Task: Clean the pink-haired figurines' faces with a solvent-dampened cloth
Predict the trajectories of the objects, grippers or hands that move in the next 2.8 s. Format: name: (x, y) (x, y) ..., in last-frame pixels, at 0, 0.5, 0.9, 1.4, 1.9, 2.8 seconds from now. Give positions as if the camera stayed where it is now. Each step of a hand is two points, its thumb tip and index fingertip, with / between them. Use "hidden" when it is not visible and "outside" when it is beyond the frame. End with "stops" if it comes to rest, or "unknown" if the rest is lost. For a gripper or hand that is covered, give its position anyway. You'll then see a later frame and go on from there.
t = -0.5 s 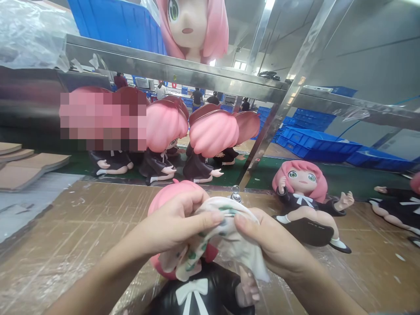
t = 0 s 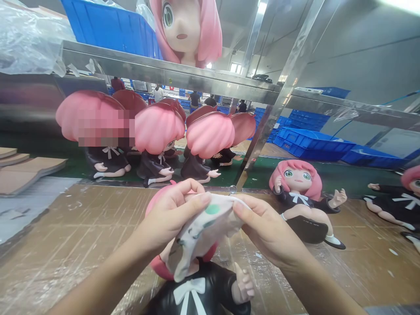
white cloth with green stains: (203, 227) (209, 241) (213, 242) (206, 238) (212, 258) (216, 246)
left hand: (212, 193)/(201, 205) (210, 196)/(201, 207) (208, 205)/(201, 218) (213, 205)/(205, 219) (219, 204)/(211, 216) (219, 210)/(207, 223)
right hand: (232, 203)/(217, 205) (233, 221)/(213, 235) (235, 223)/(217, 233) (231, 230)/(225, 237) (231, 229)/(224, 235) (244, 225)/(228, 240)

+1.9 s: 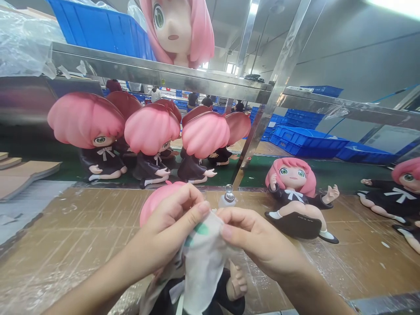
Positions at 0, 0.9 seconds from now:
white cloth with green stains: (202, 255) (207, 244)
left hand: (210, 202)/(203, 214) (209, 209)/(198, 222)
right hand: (220, 226)/(216, 233) (234, 223)/(220, 237)

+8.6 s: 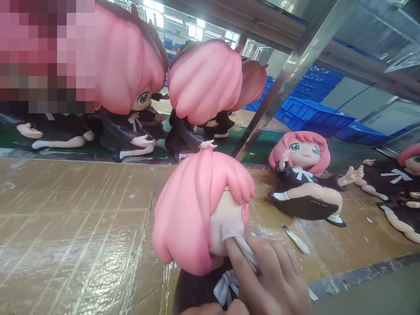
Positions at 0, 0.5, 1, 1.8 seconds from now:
white cloth with green stains: (236, 258) (280, 256) (296, 241) hidden
right hand: (242, 253)/(226, 233) (294, 223)/(281, 208) (331, 185)/(287, 217) unknown

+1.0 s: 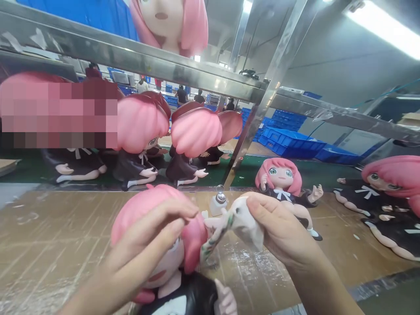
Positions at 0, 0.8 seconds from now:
white cloth with green stains: (236, 224) (222, 256)
right hand: (245, 197)/(236, 215) (234, 228)/(214, 232)

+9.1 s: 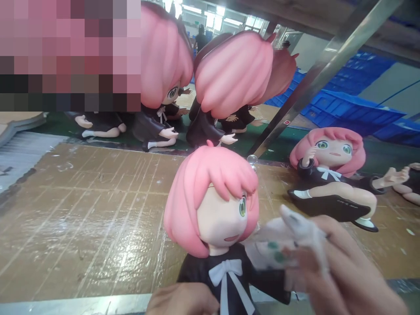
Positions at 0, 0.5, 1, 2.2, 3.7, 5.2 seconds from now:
white cloth with green stains: (285, 245) (320, 263) (374, 285) hidden hidden (261, 171)
right hand: (293, 246)/(279, 240) (369, 183)/(327, 191) outside/(388, 221) unknown

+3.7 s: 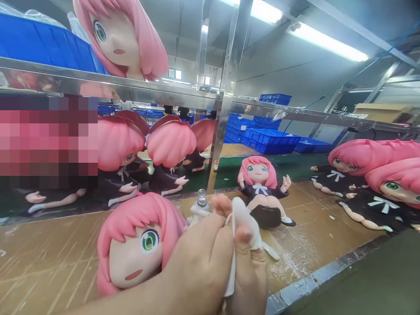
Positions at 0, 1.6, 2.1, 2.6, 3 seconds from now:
pink-haired figurine with one eye: (141, 258) hidden hidden (195, 270) (177, 280)
white cloth with green stains: (240, 229) (209, 204) (209, 226) (209, 273) (190, 287)
right hand: (239, 224)/(222, 208) (211, 209)/(207, 207) unknown

